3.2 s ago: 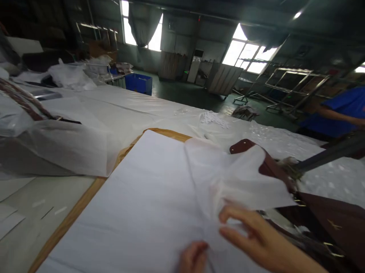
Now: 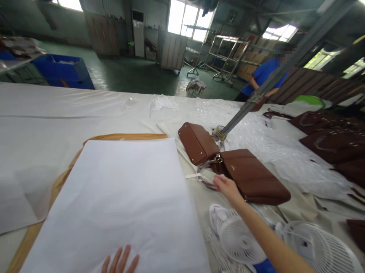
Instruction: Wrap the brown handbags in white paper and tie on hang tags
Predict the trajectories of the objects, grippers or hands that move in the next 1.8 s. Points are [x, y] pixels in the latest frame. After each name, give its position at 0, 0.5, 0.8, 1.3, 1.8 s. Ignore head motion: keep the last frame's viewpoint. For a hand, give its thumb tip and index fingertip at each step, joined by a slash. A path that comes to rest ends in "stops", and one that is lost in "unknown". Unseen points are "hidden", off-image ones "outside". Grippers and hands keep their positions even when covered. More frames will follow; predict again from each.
brown handbag with plastic-covered handles: [252, 177] [253, 176] [255, 179] [222, 140] [161, 203]
right hand: [215, 179]/[209, 176] [212, 167]/[213, 165] [242, 148]/[241, 149] outside/[347, 35] unknown

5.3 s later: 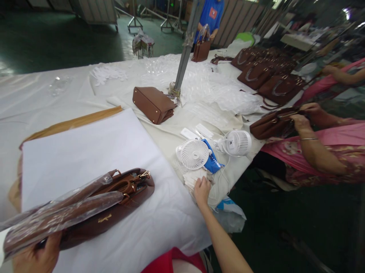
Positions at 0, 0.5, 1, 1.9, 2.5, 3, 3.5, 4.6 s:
brown handbag with plastic-covered handles: hidden hidden [96, 192] [96, 192] [100, 210] [97, 217] [97, 218] [111, 198]
translucent white wrapping sheet: [128, 224] [128, 224] [128, 224] [108, 173] [113, 234] [122, 239] [115, 251] [132, 227]
right hand: [200, 178]/[203, 176] [208, 175]/[208, 180] [134, 137]/[137, 132] [105, 131]/[105, 130] [93, 170]/[85, 174] [93, 185]/[82, 199] [21, 215]/[40, 198] [141, 253]/[125, 239]

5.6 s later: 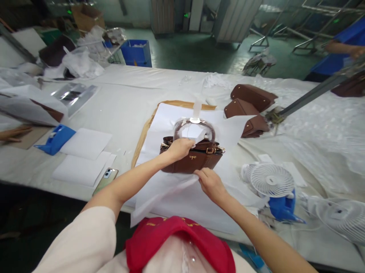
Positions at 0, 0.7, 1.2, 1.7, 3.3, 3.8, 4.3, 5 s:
brown handbag with plastic-covered handles: [192, 157] [196, 150] [195, 147] [194, 149] [192, 153] [192, 152] [195, 153] [191, 149]
translucent white wrapping sheet: [191, 178] [200, 159] [197, 154] [195, 156] [201, 162] [196, 160] [200, 161] [192, 156]
left hand: [191, 145]/[192, 146] [188, 141]/[188, 141] [197, 137]/[195, 139] [191, 150]/[194, 148] [198, 169]/[207, 160] [195, 167]/[204, 160] [191, 165]/[202, 157] [188, 163]/[193, 157]
right hand: [200, 175]/[195, 173] [205, 160]/[203, 155] [190, 150]/[190, 142] [201, 140]/[197, 142] [312, 216]/[309, 219] unknown

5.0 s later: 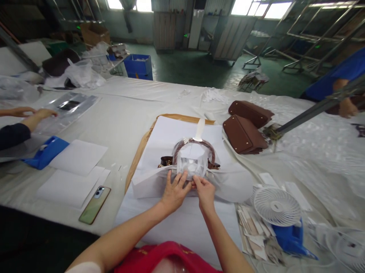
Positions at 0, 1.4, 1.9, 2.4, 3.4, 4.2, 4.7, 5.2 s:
translucent white wrapping sheet: [191, 180] [193, 182] [193, 183] [193, 183] [196, 178] [201, 175] stops
single hang tag with white string: hidden hidden [296, 246] [262, 233] [192, 197] [184, 177] [183, 179] [181, 177]
left hand: [186, 188]/[192, 181] [197, 184]/[200, 176] [202, 191]/[207, 179] [252, 245]/[244, 209] [174, 173]/[168, 159] [176, 169]/[173, 166] [176, 171]/[172, 167] [173, 172]/[173, 170]
right hand: [193, 175]/[192, 179] [276, 235]/[279, 231] [295, 248]/[288, 247] [270, 234]/[261, 226] [190, 187]/[189, 189] [180, 171]/[182, 172] [181, 174]/[182, 174] [176, 172]/[177, 173]

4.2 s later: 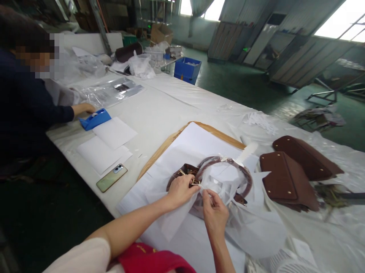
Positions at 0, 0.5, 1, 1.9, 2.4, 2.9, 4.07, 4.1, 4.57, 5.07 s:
single hang tag with white string: [205, 199] [204, 201] [201, 197] [199, 197] [198, 193] [197, 192] [210, 203] [209, 203] [194, 212] [192, 201]
left hand: [198, 186]/[195, 181] [197, 188]/[195, 182] [194, 188]/[195, 185] [189, 186]/[196, 183] [186, 179]/[186, 178] [189, 181]/[194, 179] [212, 196]/[205, 201] [210, 199]/[203, 203] [196, 195]/[192, 204] [193, 193]/[192, 202]
right hand: [204, 191]/[204, 192] [205, 195]/[204, 195] [198, 190]/[198, 190] [196, 187]/[194, 184] [195, 183]/[193, 183] [194, 181]/[190, 182] [204, 200]/[204, 192] [205, 200]/[206, 192] [201, 219]/[197, 209] [205, 212]/[202, 207]

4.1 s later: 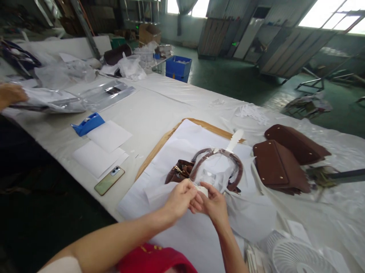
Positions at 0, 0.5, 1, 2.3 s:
single hang tag with white string: [202, 192] [188, 202] [187, 193] [193, 183]
left hand: [200, 187]/[195, 192] [190, 187]/[187, 195] [187, 185]/[187, 193] [193, 174]/[193, 177]
right hand: [199, 190]/[200, 183] [194, 207]/[191, 199] [199, 201]/[196, 197] [198, 180]/[197, 179]

